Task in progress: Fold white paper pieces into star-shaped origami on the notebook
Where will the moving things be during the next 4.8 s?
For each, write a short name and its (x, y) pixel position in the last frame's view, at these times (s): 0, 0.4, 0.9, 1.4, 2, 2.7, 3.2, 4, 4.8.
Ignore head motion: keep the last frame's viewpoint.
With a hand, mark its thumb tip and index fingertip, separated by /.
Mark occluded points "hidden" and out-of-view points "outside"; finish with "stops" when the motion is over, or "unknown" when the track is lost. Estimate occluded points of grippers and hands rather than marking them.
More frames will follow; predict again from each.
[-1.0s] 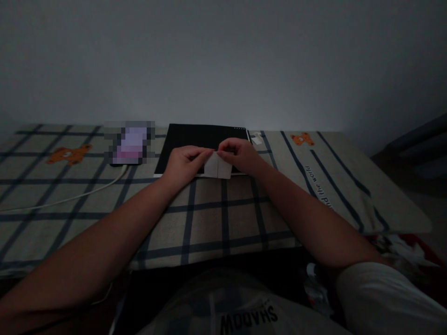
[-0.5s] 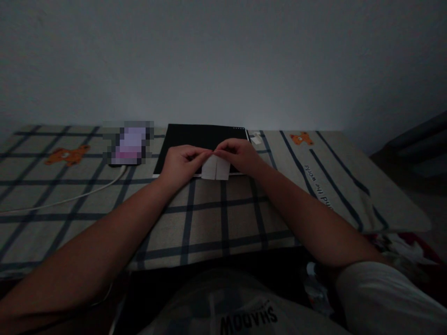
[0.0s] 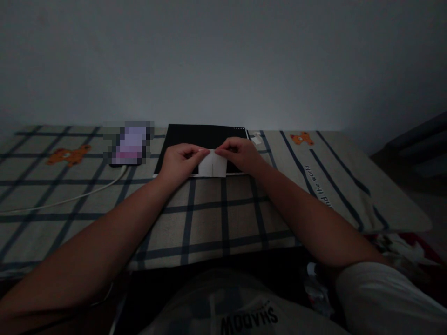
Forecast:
folded white paper: (213, 165) (211, 160) (210, 153) (211, 142) (213, 153) (221, 160) (225, 161) stops
left hand: (208, 151)/(207, 154) (201, 146)/(204, 150) (199, 141)/(198, 136) (206, 146)/(205, 150) (205, 151)/(208, 147) (216, 171)/(218, 163) (218, 176)/(221, 162) (219, 175)/(220, 160) (222, 180)/(223, 164)
right hand: (213, 152)/(217, 154) (215, 146)/(223, 153) (219, 142)/(221, 148) (210, 159)/(213, 161) (219, 159)/(214, 149) (228, 159)/(221, 158) (231, 155)/(228, 158) (230, 159)/(227, 161) (229, 159)/(229, 162)

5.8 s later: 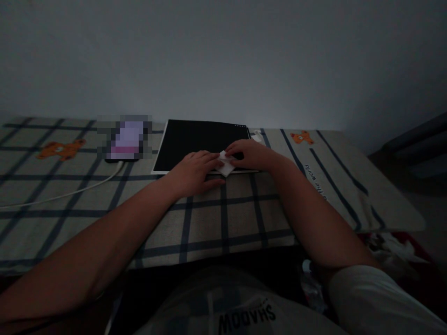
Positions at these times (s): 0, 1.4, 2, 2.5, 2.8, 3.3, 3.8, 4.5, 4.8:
folded white paper: (226, 165) (232, 157) (229, 152) (230, 155) (229, 155) (229, 161) (226, 169) (230, 168) (230, 168)
right hand: (231, 161)/(224, 160) (235, 148)/(226, 139) (227, 150)/(222, 146) (228, 151)/(227, 152) (228, 150)/(227, 150) (233, 154)/(222, 153) (229, 161)/(226, 162) (232, 157)/(232, 160) (233, 151)/(233, 156)

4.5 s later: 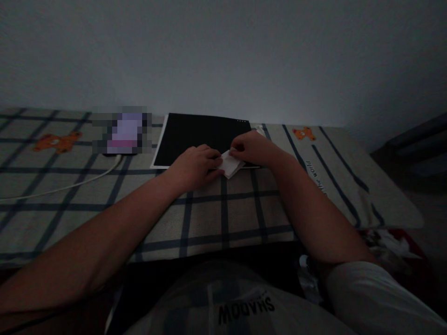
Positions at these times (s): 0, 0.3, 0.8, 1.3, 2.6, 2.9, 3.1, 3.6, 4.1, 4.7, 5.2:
folded white paper: (230, 164) (231, 164) (231, 162) (228, 165) (220, 158) (218, 160) (217, 159) (216, 165) (217, 169) stops
left hand: (221, 171)/(222, 166) (222, 170)/(222, 165) (222, 170)/(223, 165) (219, 167)/(217, 167) (212, 152)/(214, 151) (212, 150)/(212, 151) (212, 150)/(212, 151) (216, 152)/(212, 156) (214, 156)/(214, 159) stops
right hand: (232, 152)/(232, 155) (233, 146)/(233, 151) (232, 146)/(231, 149) (226, 155)/(225, 154) (220, 144)/(217, 144) (218, 145)/(215, 144) (218, 146)/(215, 145) (215, 150)/(213, 150) (220, 156)/(219, 159) (220, 156)/(216, 157) (223, 157)/(215, 156)

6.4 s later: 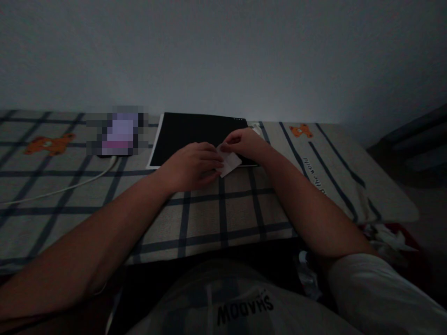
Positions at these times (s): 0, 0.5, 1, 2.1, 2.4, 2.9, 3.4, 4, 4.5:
folded white paper: (228, 162) (220, 147) (216, 143) stops
left hand: (219, 172)/(223, 172) (213, 170)/(219, 160) (214, 169)/(213, 151) (216, 171)/(216, 152) (216, 171)/(217, 152) (216, 172)/(216, 151) (216, 176)/(220, 156) stops
right hand: (220, 148)/(223, 149) (222, 136)/(222, 138) (229, 141)/(222, 140) (227, 143)/(229, 143) (229, 143)/(228, 144) (230, 146)/(227, 147) (230, 148)/(226, 151) (230, 151)/(227, 154) (230, 154)/(226, 156)

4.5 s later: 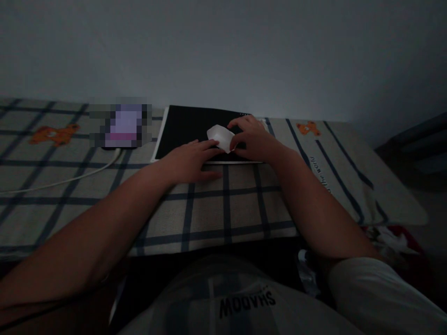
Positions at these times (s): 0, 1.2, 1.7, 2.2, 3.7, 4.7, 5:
left hand: (219, 174)/(223, 151) (223, 173)/(221, 148) (228, 174)/(224, 148) (228, 175)/(224, 147) (215, 166)/(224, 153) (220, 171)/(221, 150) (222, 170)/(224, 150)
right hand: (234, 149)/(230, 152) (232, 151)/(227, 152) (227, 146)/(226, 147) (225, 149)/(220, 141) (222, 145)/(212, 136) (223, 140)/(214, 140) (225, 139)/(216, 139)

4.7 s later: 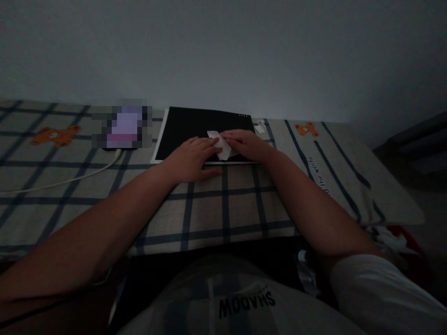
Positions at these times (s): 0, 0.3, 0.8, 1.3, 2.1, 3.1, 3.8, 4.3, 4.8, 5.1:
folded white paper: (221, 145) (222, 144) (221, 144) (222, 142) (215, 137) stops
left hand: (220, 171)/(220, 150) (222, 171)/(223, 150) (226, 174)/(222, 152) (225, 173)/(222, 151) (224, 168)/(227, 148) (230, 175)/(227, 149) stops
right hand: (222, 141)/(214, 141) (224, 140)/(216, 140) (223, 142)/(214, 142) (225, 134)/(219, 138) (227, 137)/(226, 145) (230, 143)/(234, 144) (231, 143)/(233, 142) stops

